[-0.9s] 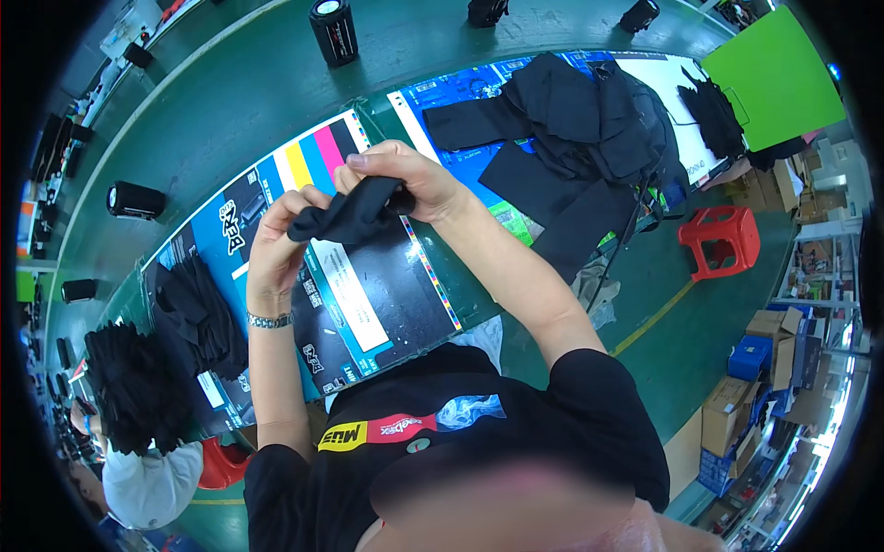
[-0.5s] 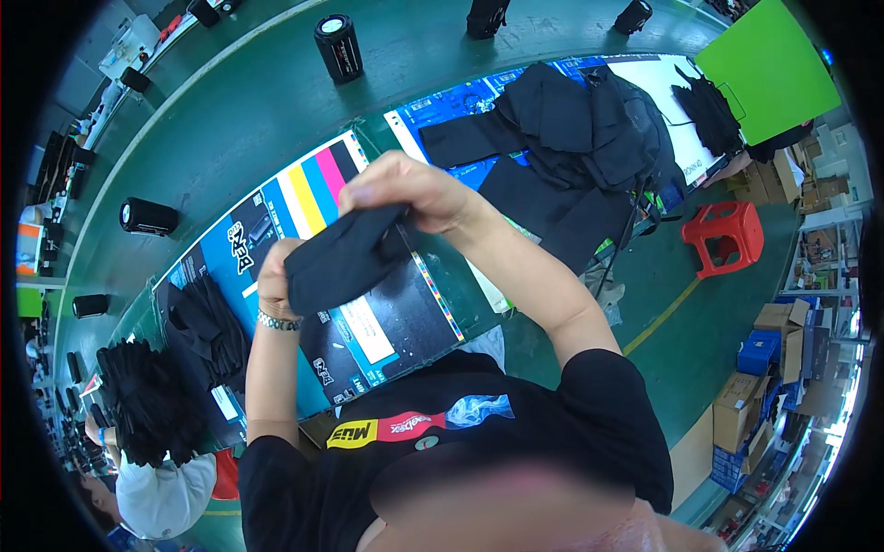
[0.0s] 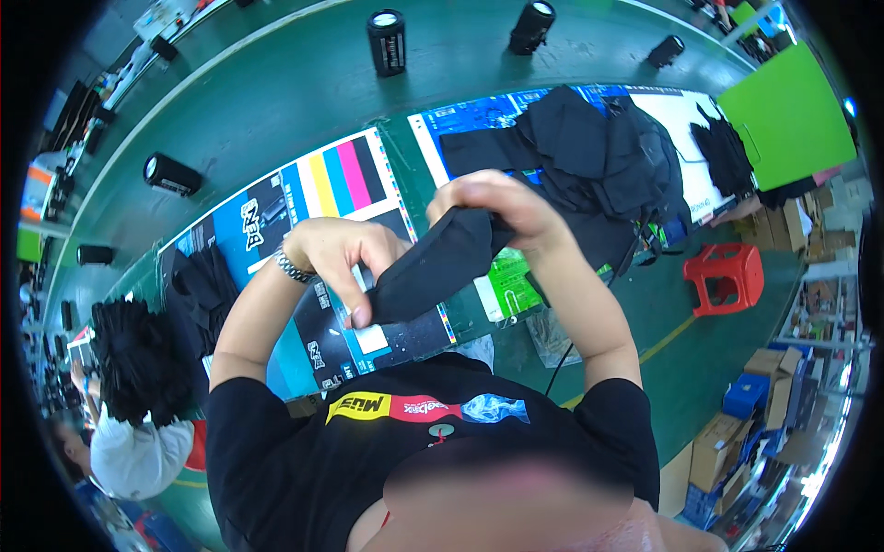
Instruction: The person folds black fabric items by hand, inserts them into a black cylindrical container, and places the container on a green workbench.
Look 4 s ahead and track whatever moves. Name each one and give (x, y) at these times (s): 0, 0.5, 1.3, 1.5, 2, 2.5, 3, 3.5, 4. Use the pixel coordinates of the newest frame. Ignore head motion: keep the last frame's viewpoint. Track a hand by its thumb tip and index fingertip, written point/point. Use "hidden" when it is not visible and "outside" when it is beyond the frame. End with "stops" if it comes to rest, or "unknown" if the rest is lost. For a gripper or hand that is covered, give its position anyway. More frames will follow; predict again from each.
black fabric sleeve: (435, 265) (455, 242) outside (414, 1) (402, 31) (446, 33) (458, 40) (415, 1) (400, 26)
black cylindrical speaker: (387, 43) (387, 43) (387, 43) (387, 43) (387, 43) (425, 22) (448, 17) outside outside
left hand: (373, 315)/(403, 292) (443, 159)/(443, 155) (417, 17)/(424, 17) (402, 13)/(406, 15) (392, 54)/(399, 60) (449, 20)/(457, 26) (438, 23)/(447, 27) (359, 30)/(388, 22) (424, 17)/(418, 21)
right hand: (459, 189)/(447, 231) (470, 163)/(449, 167) outside outside (430, 34)/(436, 39) (473, 41)/(474, 52) (492, 63)/(489, 64) (469, 9)/(456, 17) (413, 46)/(443, 18)

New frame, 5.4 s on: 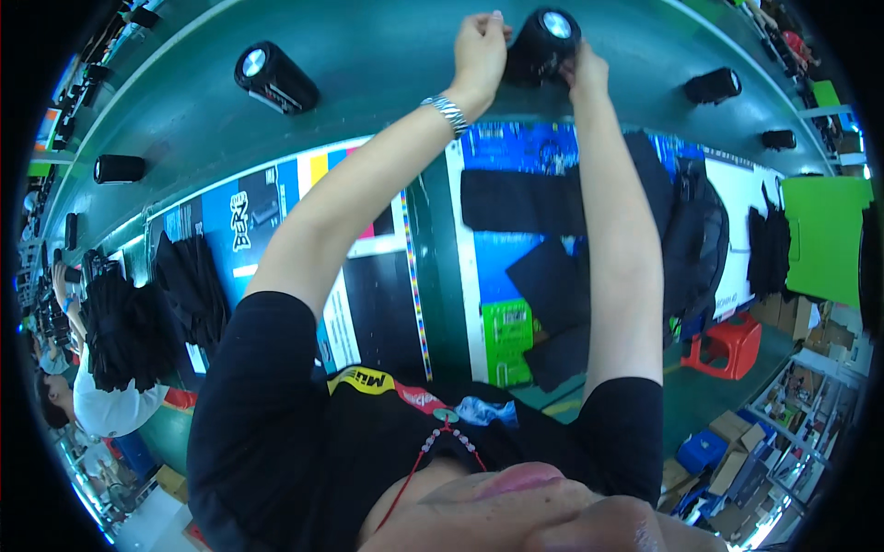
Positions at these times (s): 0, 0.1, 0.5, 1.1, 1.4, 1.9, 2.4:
black fabric sleeve: (536, 52) (563, 86) stops
black cylindrical speaker: (540, 47) (566, 83) stops
black fabric sleeve: (522, 201) (522, 201) (539, 191) (376, 219) (376, 238) (377, 231) (375, 247)
left hand: (512, 18)/(514, 24) (530, 80)/(521, 70) (499, 173)/(495, 172) (394, 234)/(395, 224) (381, 243)/(388, 236) (335, 205)/(354, 207) (381, 236)/(378, 220)
right hand: (590, 37)/(572, 45) (610, 50)/(591, 54) (612, 124)/(591, 147) (397, 213)/(400, 207) (402, 228)/(408, 228) (445, 193)/(426, 186) (421, 227)/(419, 182)

